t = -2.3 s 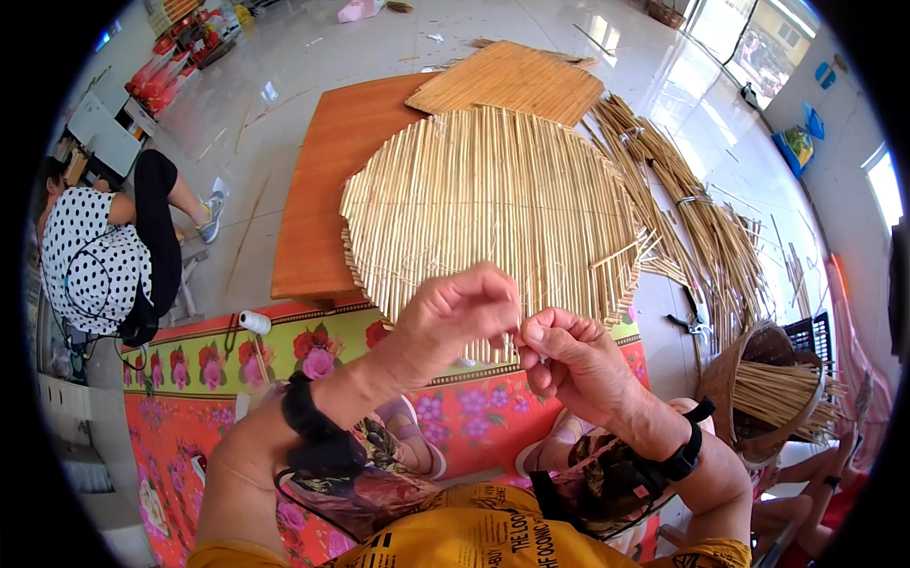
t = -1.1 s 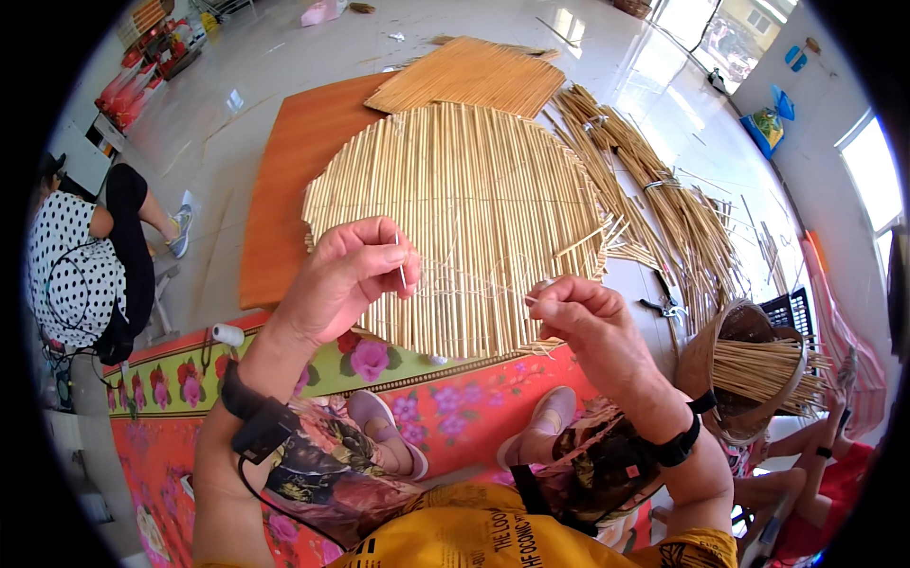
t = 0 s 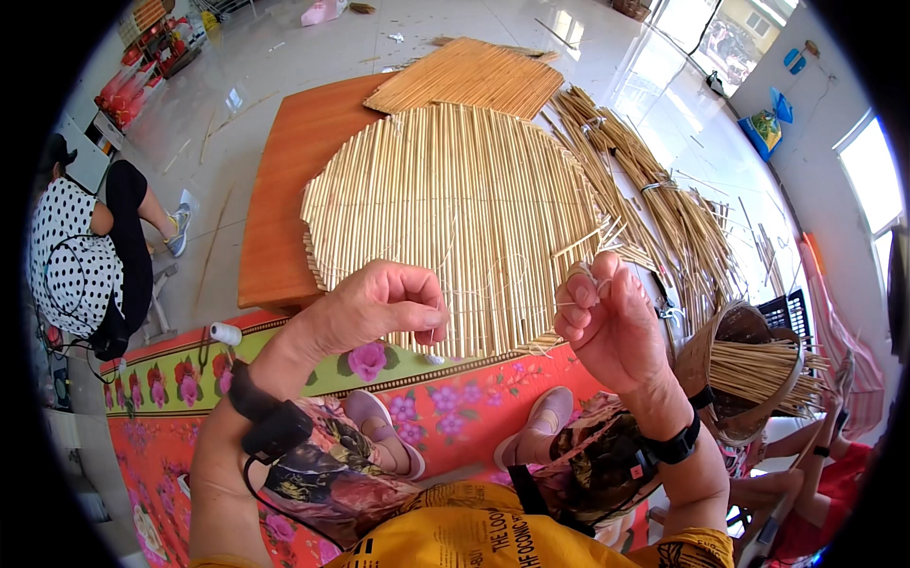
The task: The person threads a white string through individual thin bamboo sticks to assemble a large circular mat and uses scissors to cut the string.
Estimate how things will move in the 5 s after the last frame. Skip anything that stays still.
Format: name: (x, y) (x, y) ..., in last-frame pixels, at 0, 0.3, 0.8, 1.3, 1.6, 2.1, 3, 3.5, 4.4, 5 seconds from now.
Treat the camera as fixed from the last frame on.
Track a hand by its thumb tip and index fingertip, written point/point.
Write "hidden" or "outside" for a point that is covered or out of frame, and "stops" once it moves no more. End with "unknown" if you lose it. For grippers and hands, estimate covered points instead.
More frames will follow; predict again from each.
white string: (505, 310) (507, 311) (471, 283) (395, 280) (415, 383) (442, 401) outside (320, 469) (485, 346) (659, 448)
metal sewing needle: hidden hidden (314, 285) (119, 354) (136, 429) (174, 451) hidden hidden hidden hidden
left hand: (440, 316)/(439, 324) (444, 324)/(444, 330) (317, 252)/(314, 267) (112, 341)/(115, 349) (130, 422)/(134, 424) (171, 444)/(169, 447) (324, 556)/(322, 556) (174, 357)/(176, 362) (184, 327)/(184, 328) (627, 556)/(581, 543)
right hand: (623, 273)/(609, 285) (599, 295)/(593, 282) (647, 245)/(640, 243) (708, 250)/(707, 248) (718, 314)/(719, 314) (710, 356)/(710, 355) outside/(404, 566) (504, 553)/(493, 552) (756, 347)/(755, 343) (617, 449)/(622, 444)

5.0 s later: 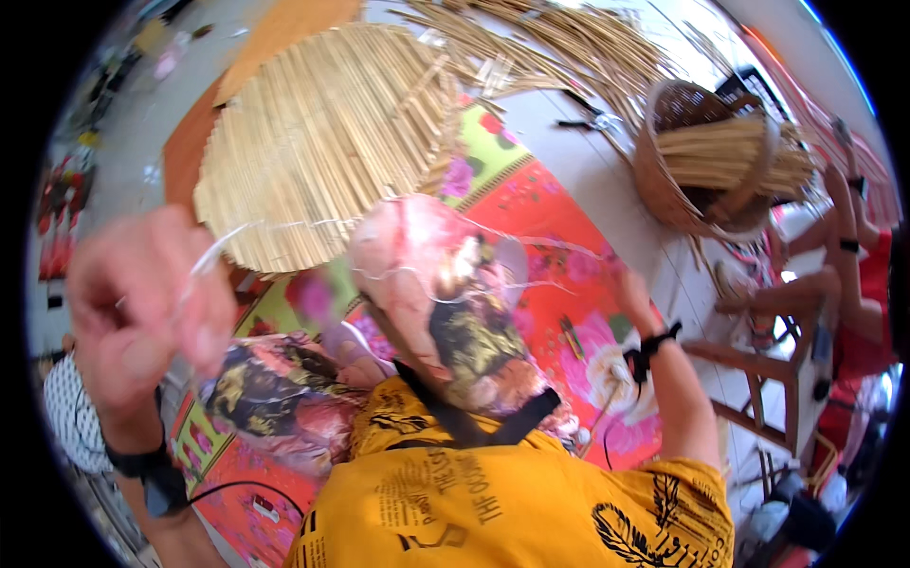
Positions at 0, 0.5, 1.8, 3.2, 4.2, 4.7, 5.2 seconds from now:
white string: (320, 223) (70, 360) (288, 409) (400, 365) (202, 320) (175, 312) (354, 288)
small thread snips: (572, 338) hidden (507, 349) (426, 395) hidden hidden hidden
right hand: (604, 282)/(608, 275) (559, 339)/(572, 331) (486, 352)/(481, 344) (448, 362)/(430, 395) (578, 316)/(580, 320) (445, 184)/(416, 176) (389, 294)/(391, 279)

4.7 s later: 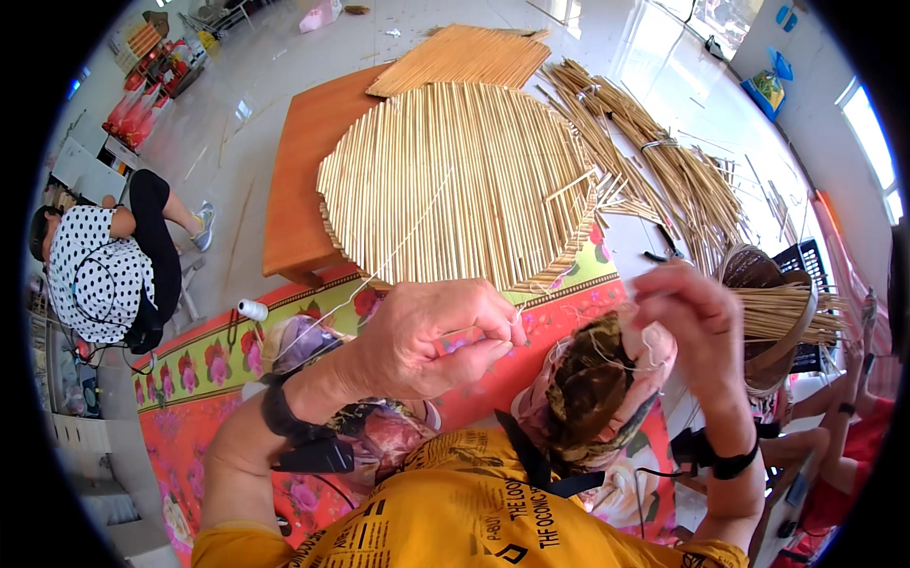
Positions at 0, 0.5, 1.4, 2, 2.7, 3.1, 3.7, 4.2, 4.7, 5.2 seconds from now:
white string: (373, 275) (574, 345) (500, 263) (476, 262) (441, 258) stops
small thread snips: hidden hidden (607, 485) (685, 392) (575, 397) (579, 387) (587, 396) (586, 392) (577, 401) (652, 402)
left hand: (497, 342)/(499, 338) (556, 332)/(567, 329) (594, 302)/(592, 313) (582, 328)/(583, 339) (556, 367)/(559, 373) (555, 373)/(558, 379) (564, 371)/(564, 378) (569, 373)/(568, 382) (565, 376)/(564, 385) (566, 376)/(561, 387)
right hand: (652, 303)/(637, 289) (595, 360)/(605, 351) (576, 442)/(585, 442) (685, 393)/(689, 384) (585, 401)/(555, 396) (590, 402)/(564, 404) (601, 404)/(566, 400) (594, 409)/(569, 399) (581, 406)/(562, 398) (672, 405)/(635, 403)

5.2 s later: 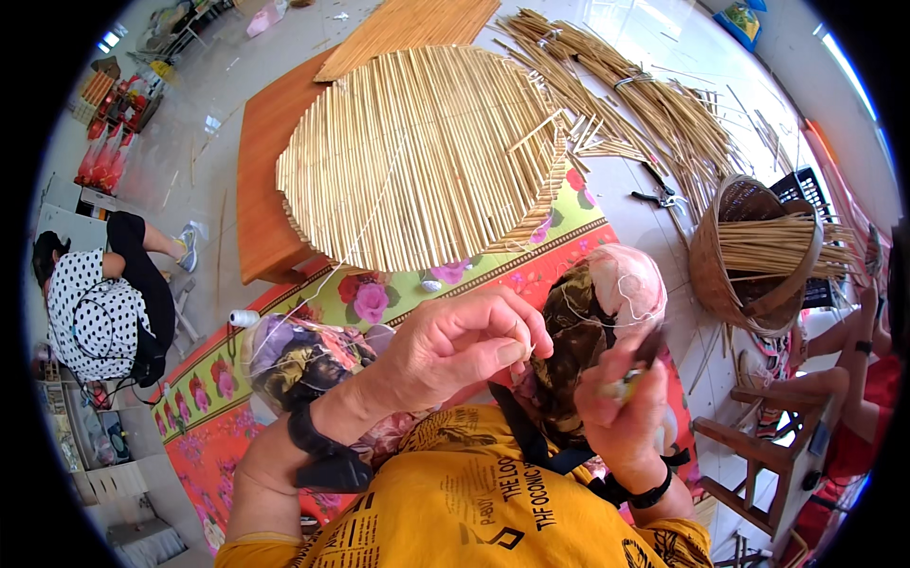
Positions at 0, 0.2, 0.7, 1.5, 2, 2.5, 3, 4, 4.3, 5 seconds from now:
white string: (355, 244) (360, 245) (355, 250) (353, 255) (339, 258) (303, 254) (294, 220) (411, 202) (392, 153) (320, 190)
metal sewing needle: hidden hidden hidden hidden hidden hidden hidden hidden (364, 135) (409, 148)
small thread snips: (638, 364) (690, 375) (559, 376) (559, 383) hidden hidden hidden hidden hidden hidden
left hand: (520, 347)/(520, 359) (526, 344)/(527, 361) (521, 354)/(519, 372) (522, 378)/(524, 389) (489, 323)/(500, 333) (456, 245)/(470, 265) (391, 145)/(415, 145) (388, 143)/(409, 158) (350, 119)/(369, 122) (404, 134)/(414, 147)
right hand: (662, 365)/(619, 365) (706, 364)/(660, 360) (562, 393)/(549, 383) (558, 398)/(548, 403) (618, 354)/(623, 355) (723, 250)/(716, 251) (418, 155)/(416, 137) (425, 123)/(434, 134) (453, 129)/(443, 123) (421, 167)/(423, 159)

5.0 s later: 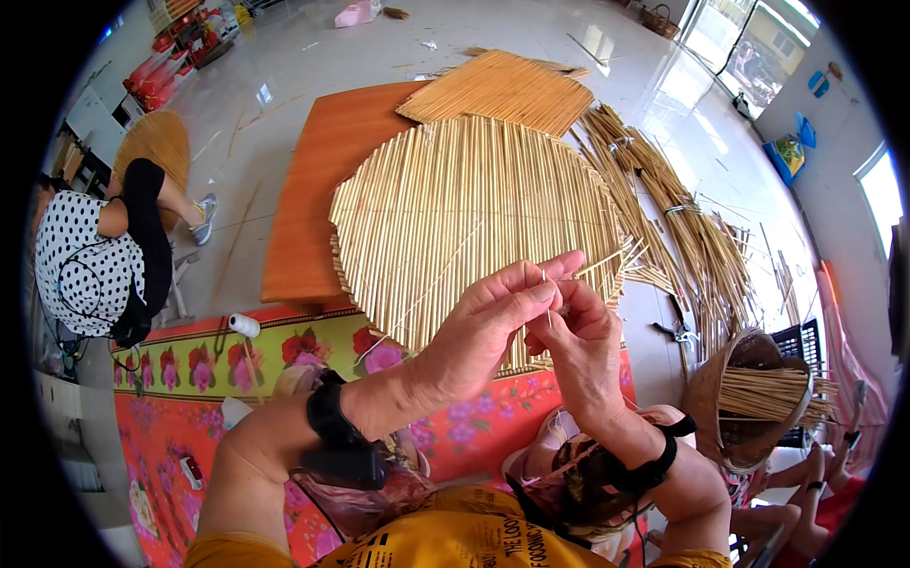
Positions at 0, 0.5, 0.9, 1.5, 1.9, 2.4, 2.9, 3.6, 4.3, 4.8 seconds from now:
white string: (424, 294) (528, 280) (433, 289) (539, 293) (551, 286) (507, 420) (497, 381) (534, 305) (457, 249) (466, 240)
metal sewing needle: (547, 305) (517, 297) (543, 329) hidden hidden hidden hidden hidden hidden hidden
left hand: (546, 288)/(553, 307) (517, 279)/(525, 298) (547, 306)/(549, 330) (512, 274)/(516, 297) (501, 280)/(506, 299) (482, 241)/(480, 261) (439, 228)/(438, 232) (511, 265)/(511, 273) (539, 309)/(526, 306) (534, 299)/(530, 298)
right hand: (533, 308)/(533, 296) (569, 291)/(560, 295) (554, 294)/(542, 302) (591, 281)/(583, 279) (629, 265)/(623, 267) (612, 557)/(591, 543) outside/(593, 554) (574, 335)/(566, 341) (553, 313)/(544, 322) (571, 306)/(567, 312)

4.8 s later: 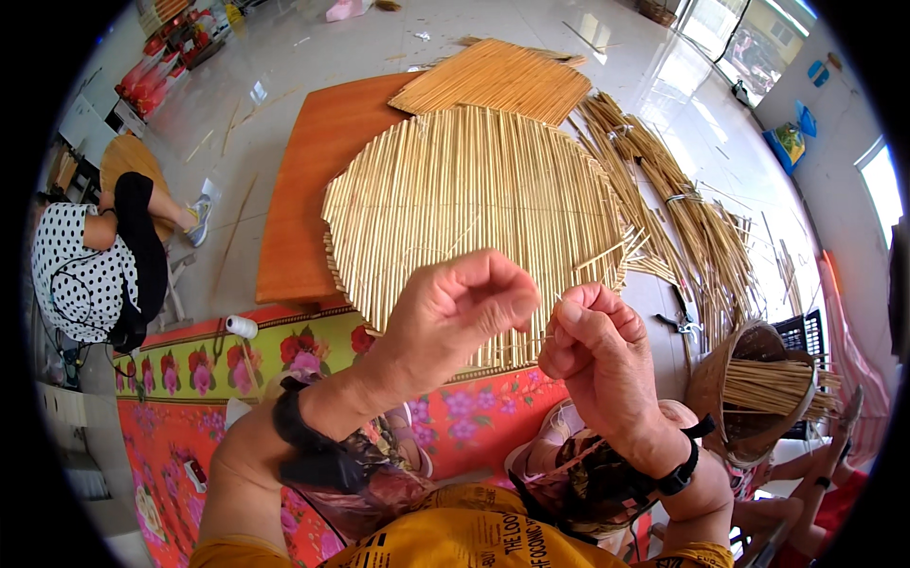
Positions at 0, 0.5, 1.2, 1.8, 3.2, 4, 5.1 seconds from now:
left hand: (533, 302)/(529, 300) (555, 326)/(549, 259) (537, 319)/(521, 327) (519, 288)/(525, 295) (563, 321)/(565, 322) (571, 313)/(574, 307) (569, 312)/(569, 307)
right hand: (573, 307)/(569, 314) (575, 309)/(568, 316) (551, 320)/(550, 326) (568, 308)/(565, 311) (584, 319)/(582, 325) (591, 306)/(588, 312) (597, 304)/(589, 311)

